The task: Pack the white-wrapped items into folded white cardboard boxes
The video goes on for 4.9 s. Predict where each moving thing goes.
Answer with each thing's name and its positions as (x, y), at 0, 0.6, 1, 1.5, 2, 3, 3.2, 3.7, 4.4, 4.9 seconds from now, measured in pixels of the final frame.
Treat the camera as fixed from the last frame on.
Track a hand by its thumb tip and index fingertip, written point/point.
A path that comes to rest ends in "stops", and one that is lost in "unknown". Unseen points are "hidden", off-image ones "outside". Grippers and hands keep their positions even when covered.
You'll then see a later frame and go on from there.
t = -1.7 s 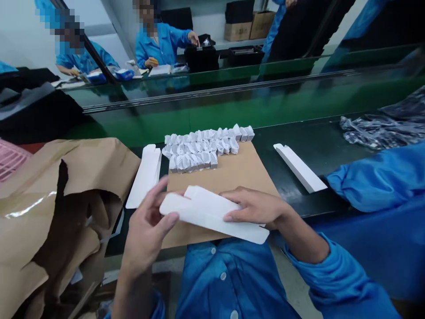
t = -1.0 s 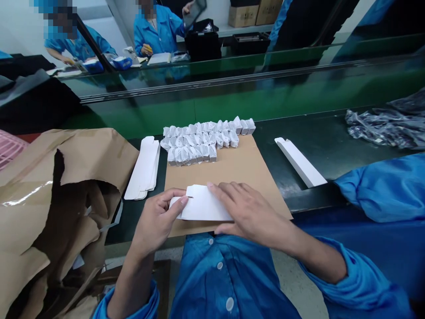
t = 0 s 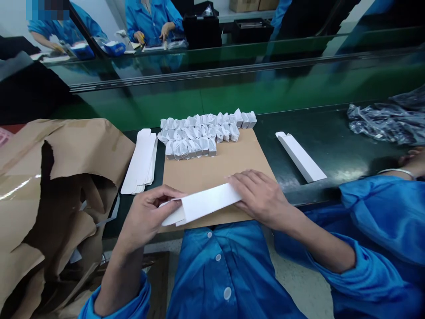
white cardboard box: (214, 200) (196, 201) (198, 216) (202, 220) (205, 227) (196, 190) (192, 194) (182, 197) (184, 197) (181, 205)
small white-wrapped item: (212, 147) (212, 147) (212, 147) (212, 147) (212, 147) (213, 148) (213, 146) (219, 162) (232, 162) (214, 187)
left hand: (180, 197)/(182, 194) (210, 193)/(179, 166) (209, 205)/(197, 186) (215, 207)/(183, 176) (215, 212)/(202, 181) (204, 202)/(206, 179) (201, 198)/(201, 181) (193, 198)/(188, 185) (193, 203)/(186, 187) (190, 204)/(188, 189)
right hand: (235, 198)/(224, 182) (207, 206)/(205, 172) (225, 166)/(216, 166) (201, 191)/(203, 186) (210, 197)/(201, 197) (210, 154)/(217, 150) (214, 150)/(219, 147) (221, 162)/(217, 155) (237, 176)/(234, 156) (226, 190)/(211, 181)

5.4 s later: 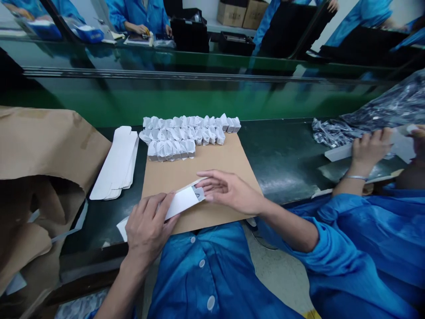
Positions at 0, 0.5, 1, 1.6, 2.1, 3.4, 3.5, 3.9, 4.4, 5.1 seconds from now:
white cardboard box: (163, 209) (162, 205) (232, 167) (272, 160) (272, 160) hidden hidden hidden hidden hidden
white cardboard box: hidden hidden (110, 160) (114, 146) (193, 201) (189, 173) (168, 187) (181, 208) (185, 225) (187, 224)
left hand: (177, 205)/(173, 192) (178, 202)/(174, 189) (156, 178)/(137, 159) (138, 175)/(96, 157) (157, 196)/(156, 192) (154, 210)/(119, 179) (186, 202)/(122, 182) (195, 204)/(160, 173) (195, 210)/(180, 193) (198, 209)/(170, 176)
right hand: (204, 198)/(193, 174) (205, 198)/(197, 166) (249, 150)/(242, 136) (203, 171)/(202, 151) (206, 202)/(201, 193) (212, 194)/(211, 176) (200, 208)/(201, 186) (187, 206)/(182, 176) (192, 167)/(192, 179) (189, 195)/(184, 196)

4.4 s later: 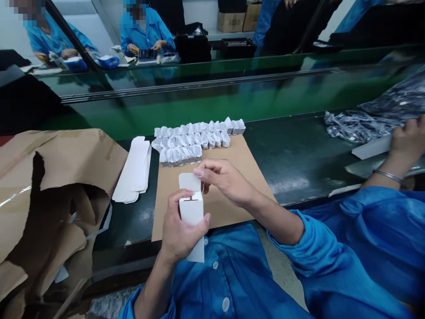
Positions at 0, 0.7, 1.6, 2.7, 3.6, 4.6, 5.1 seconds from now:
white cardboard box: (193, 222) (194, 220) (187, 199) (182, 199) (176, 204) (181, 204) (192, 204)
small white-wrapped item: (198, 152) (198, 152) (198, 152) (211, 169) (213, 189) (211, 189) hidden
left hand: (203, 210)/(189, 195) (206, 210)/(179, 179) (175, 192)/(144, 173) (188, 206)/(184, 189) (182, 209)/(176, 191) (188, 208)/(181, 194) (196, 210)/(192, 194)
right hand: (196, 170)/(198, 180) (196, 196)/(192, 196) (195, 207)/(185, 194) (215, 175)/(211, 165) (217, 195)/(208, 186) (219, 196)/(213, 164) (213, 209)/(201, 177)

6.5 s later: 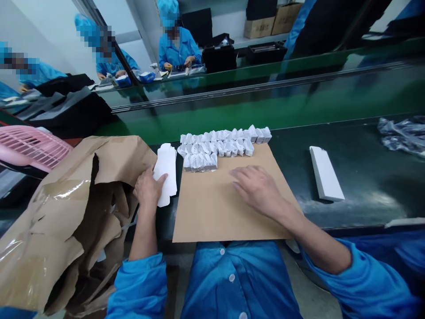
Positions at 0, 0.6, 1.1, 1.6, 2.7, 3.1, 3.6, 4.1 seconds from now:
white cardboard box: (165, 173) (158, 176) (215, 204) (231, 221) (216, 203) (220, 219) (213, 231) (215, 235)
left hand: (163, 173)/(152, 165) (157, 182)/(148, 176) (188, 220)/(184, 195) (197, 219)/(201, 212) (225, 204)/(188, 174) (222, 215)/(203, 187) (220, 218)/(206, 198) (225, 219)/(199, 190)
right hand: (236, 181)/(231, 173) (197, 197)/(190, 189) (213, 206)/(211, 195) (230, 233)/(216, 203) (223, 223)/(225, 184) (213, 217)/(206, 193) (228, 198)/(222, 183) (210, 207)/(211, 198)

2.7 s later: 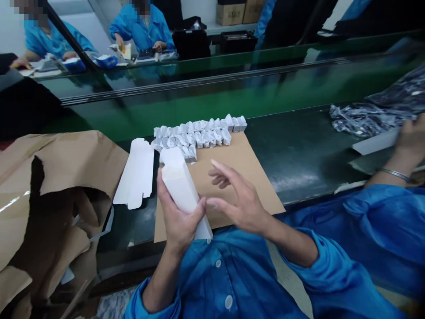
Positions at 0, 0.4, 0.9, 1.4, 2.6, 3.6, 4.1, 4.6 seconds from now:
white cardboard box: (185, 195) (187, 212) (183, 225) (182, 230) (192, 236) (171, 207) (171, 202) (166, 205)
small white-wrapped item: (193, 152) (193, 152) (193, 152) (193, 152) (193, 152) (196, 164) (214, 176) (208, 174)
left hand: (205, 195)/(161, 169) (202, 207)/(179, 181) (200, 209)/(183, 191) (205, 210)/(175, 185) (205, 216)/(185, 185) (188, 210)/(185, 193) (183, 210)/(179, 192) (180, 210)/(172, 190)
right hand: (201, 214)/(201, 175) (190, 210)/(182, 186) (203, 188)/(197, 174) (185, 200)/(187, 191) (197, 209)/(185, 203) (202, 165)/(197, 162) (219, 181)/(211, 171) (214, 168)/(207, 167)

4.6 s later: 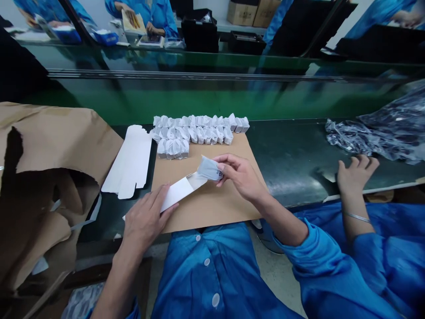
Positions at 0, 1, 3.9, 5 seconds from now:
white cardboard box: (167, 197) (174, 204) (295, 166) (333, 150)
white cardboard box: (127, 160) (127, 160) (121, 153) (198, 197)
left hand: (176, 204)/(170, 182) (187, 205)/(185, 184) (138, 169)/(126, 153) (169, 199)/(170, 202)
right hand: (216, 164)/(209, 162) (210, 182)/(209, 170) (285, 143)/(289, 147) (204, 207)/(196, 179)

